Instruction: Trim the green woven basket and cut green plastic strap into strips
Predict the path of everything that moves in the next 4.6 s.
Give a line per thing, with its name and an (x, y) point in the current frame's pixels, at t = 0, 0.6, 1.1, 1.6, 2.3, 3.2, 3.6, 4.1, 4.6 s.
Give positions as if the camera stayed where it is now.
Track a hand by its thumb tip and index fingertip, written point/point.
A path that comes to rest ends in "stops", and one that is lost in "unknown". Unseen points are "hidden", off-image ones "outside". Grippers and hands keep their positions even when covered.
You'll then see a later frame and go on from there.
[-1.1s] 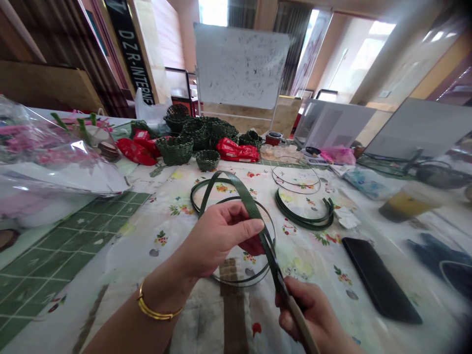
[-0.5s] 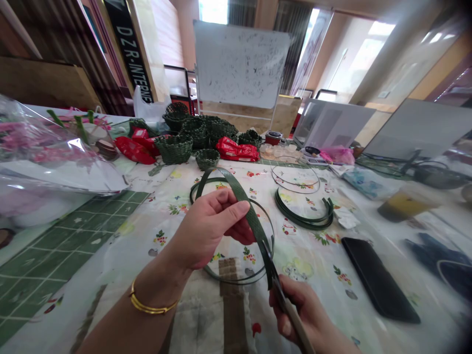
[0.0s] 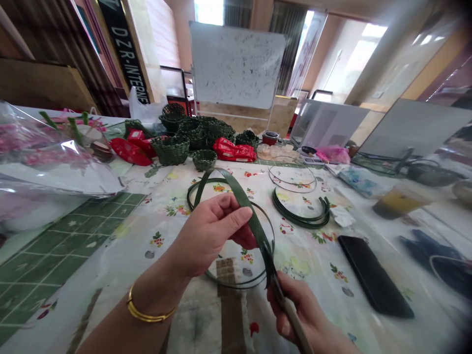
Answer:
long green plastic strap: (243, 200) (243, 200) (253, 207) (251, 207) (256, 210) (244, 200) (249, 205) (249, 206) (255, 209)
left hand: (254, 210)/(247, 220) (254, 209)/(247, 219) (263, 219)/(253, 229) (263, 219)/(254, 229) (270, 223)/(258, 235) (257, 208)/(254, 216) (262, 215)/(257, 219) (263, 216)/(258, 221) (267, 221)/(262, 229)
right hand: (273, 324)/(273, 310) (276, 327)/(277, 322) (274, 326)/(275, 311) (273, 329)/(279, 322) (274, 321)/(277, 311) (274, 321)/(281, 318) (272, 325)/(276, 316) (270, 328)/(279, 320) (275, 323)/(278, 313)

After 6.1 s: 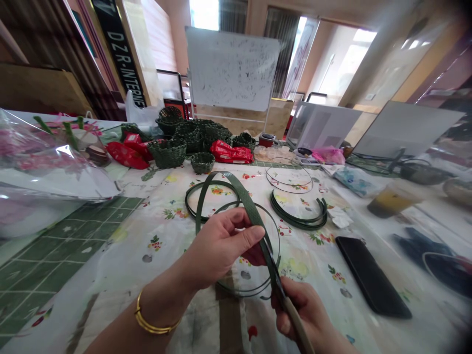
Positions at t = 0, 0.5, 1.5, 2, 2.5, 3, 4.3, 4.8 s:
long green plastic strap: (254, 215) (239, 204) (246, 210) (250, 213) (254, 215) (254, 215) (247, 207) (254, 212)
left hand: (271, 230)/(263, 236) (250, 214)/(244, 217) (257, 223)/(251, 225) (261, 226)/(253, 231) (266, 229)/(257, 234) (267, 229)/(258, 232) (256, 219)/(250, 227) (264, 224)/(255, 232)
right hand: (271, 319)/(278, 316) (268, 327)/(276, 320) (267, 320)/(278, 314) (267, 326)/(276, 320) (269, 321)/(274, 312) (266, 325)/(273, 316) (267, 330)/(275, 322) (270, 328)/(273, 318)

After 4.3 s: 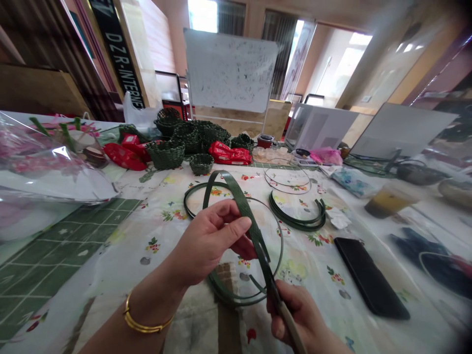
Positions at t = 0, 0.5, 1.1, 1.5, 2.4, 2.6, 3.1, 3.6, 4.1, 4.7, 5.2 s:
left hand: (254, 221)/(248, 228) (262, 225)/(253, 234) (251, 212)/(248, 219) (252, 214)/(244, 221) (257, 220)/(251, 230) (256, 221)/(250, 229) (259, 222)/(252, 231) (265, 227)/(256, 236) (258, 221)/(253, 228) (261, 223)/(255, 230) (262, 222)/(257, 229)
right hand: (265, 332)/(274, 323) (269, 330)/(271, 320) (269, 323)/(277, 317) (267, 331)/(267, 318) (265, 329)/(271, 320) (265, 328)/(274, 322) (266, 329)/(273, 315) (267, 331)/(273, 317) (267, 321)/(278, 317) (270, 330)/(272, 319) (266, 328)/(267, 324)

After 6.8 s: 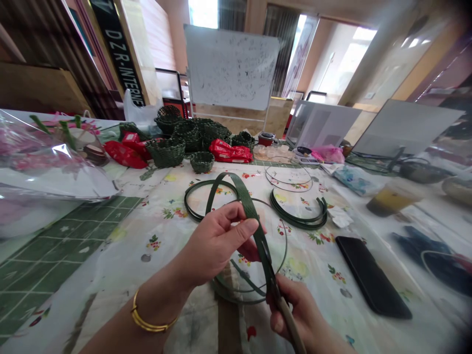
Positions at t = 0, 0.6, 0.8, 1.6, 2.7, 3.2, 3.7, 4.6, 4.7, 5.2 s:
long green plastic strap: (251, 210) (255, 213) (254, 213) (246, 207) (252, 211) (252, 212) (259, 216) (256, 211) stops
left hand: (261, 221)/(252, 231) (266, 224)/(254, 236) (265, 225)/(255, 236) (257, 216)/(253, 223) (264, 222)/(262, 229) (267, 225)/(262, 230) (272, 228)/(268, 235) (267, 221)/(266, 225) stops

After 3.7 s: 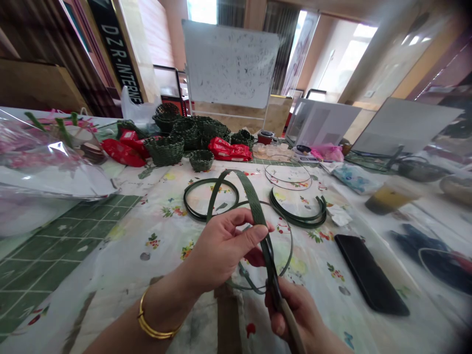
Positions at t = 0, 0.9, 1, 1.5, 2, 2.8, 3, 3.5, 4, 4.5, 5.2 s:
long green plastic strap: (258, 214) (255, 210) (254, 210) (253, 210) (242, 200) (250, 207) (251, 208) (260, 214) (258, 212) (246, 204) (253, 209)
left hand: (271, 227)/(267, 233) (266, 220)/(265, 223) (266, 220)/(265, 224) (265, 221)/(264, 225) (255, 208)/(256, 213) (260, 214)/(262, 218) (262, 217)/(263, 220) (271, 225)/(273, 228) (270, 224)/(269, 227) (256, 210)/(257, 214) (262, 219)/(264, 219)

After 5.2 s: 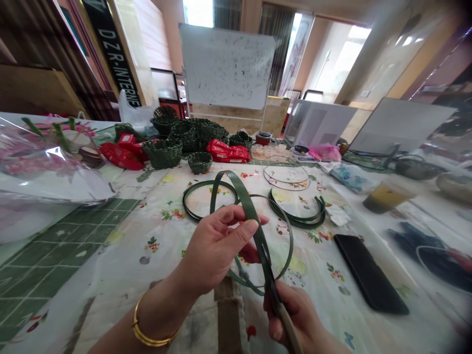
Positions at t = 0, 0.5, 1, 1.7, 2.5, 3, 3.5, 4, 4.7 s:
left hand: (260, 221)/(262, 221) (269, 227)/(264, 232) (269, 228)/(258, 237) (258, 216)/(261, 222) (266, 222)/(269, 226) (260, 217)/(264, 223) (257, 215)/(255, 219) (256, 217)/(256, 220) (257, 220)/(259, 222)
right hand: (263, 327)/(269, 322) (271, 326)/(263, 308) (268, 324)/(268, 317) (264, 324)/(273, 316) (266, 325)/(274, 316) (265, 324)/(274, 320) (263, 325)/(271, 315) (262, 329)/(272, 322) (267, 329)/(270, 314)

